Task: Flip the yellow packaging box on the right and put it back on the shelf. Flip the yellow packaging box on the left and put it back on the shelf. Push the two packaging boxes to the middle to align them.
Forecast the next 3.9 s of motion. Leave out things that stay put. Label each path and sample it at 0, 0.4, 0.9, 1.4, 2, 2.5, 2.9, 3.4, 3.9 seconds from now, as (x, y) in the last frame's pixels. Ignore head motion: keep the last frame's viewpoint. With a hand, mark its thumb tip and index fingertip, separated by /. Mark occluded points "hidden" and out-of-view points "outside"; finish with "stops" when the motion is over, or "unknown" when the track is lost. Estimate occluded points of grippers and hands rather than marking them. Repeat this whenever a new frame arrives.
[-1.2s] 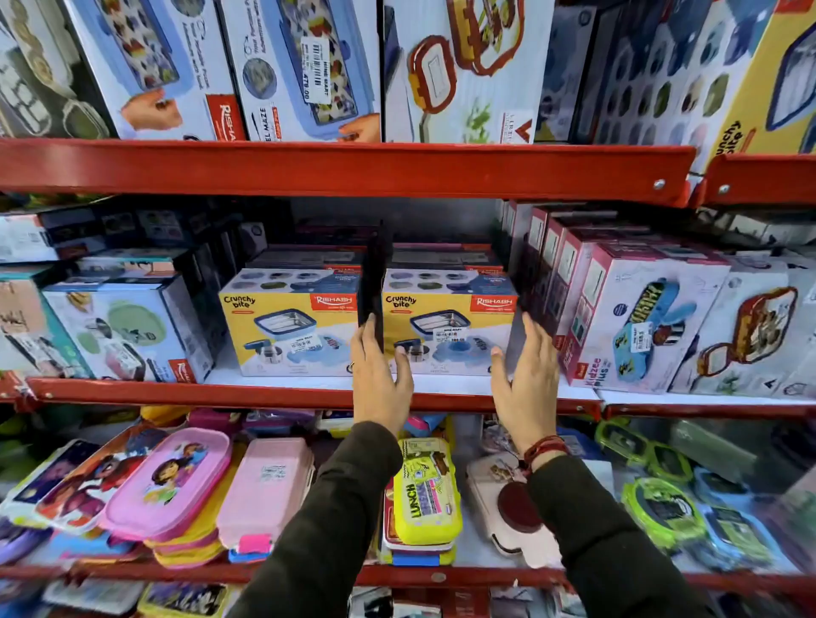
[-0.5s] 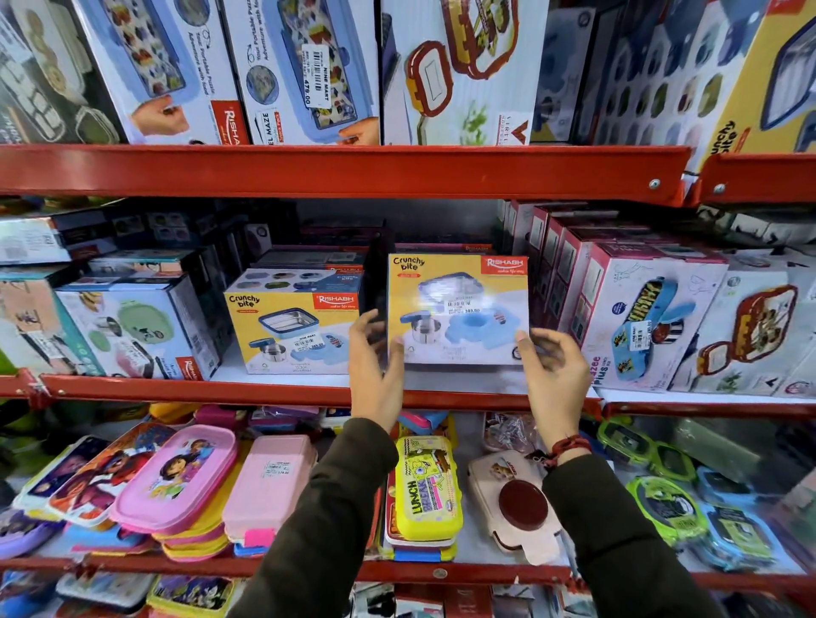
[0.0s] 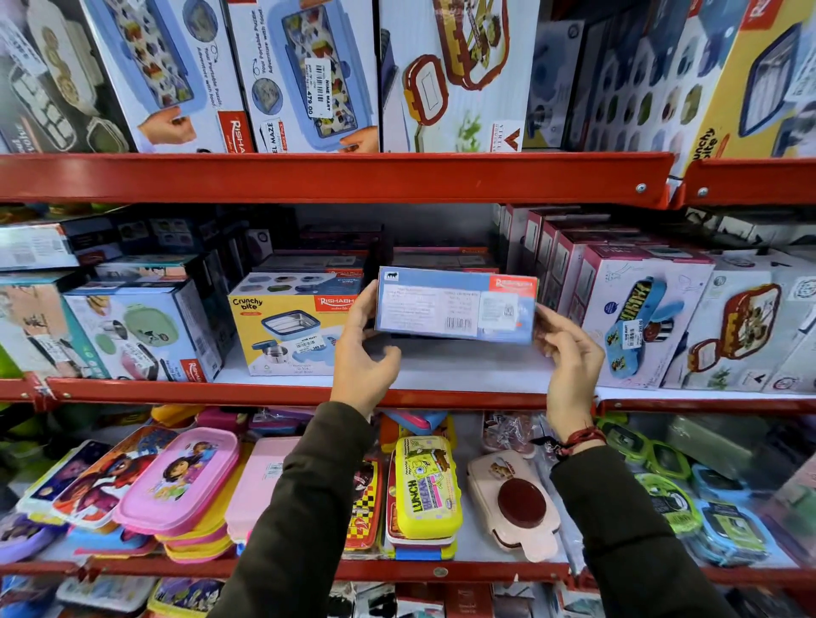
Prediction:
yellow and navy Crunchy Bite box: (456, 306) (452, 320) (444, 322) stops
yellow and navy Crunchy Bite box: (294, 326) (294, 326) (294, 326) (294, 326) (298, 325) (275, 336) (272, 319) (290, 327) (284, 328)
left hand: (393, 346)/(380, 287) (392, 316)/(381, 290) (388, 325)/(376, 300) (361, 346)/(356, 328) (255, 355)/(232, 337) (237, 378)/(206, 322) (224, 332)/(201, 308) (239, 329)/(225, 293) (201, 315)/(237, 312)
right hand: (551, 336)/(538, 307) (508, 334)/(529, 297) (495, 342)/(508, 312) (452, 361)/(456, 344) (349, 362)/(361, 349) (344, 340)/(349, 338) (333, 351)/(348, 302) (339, 326)/(356, 305) (344, 317)/(361, 319)

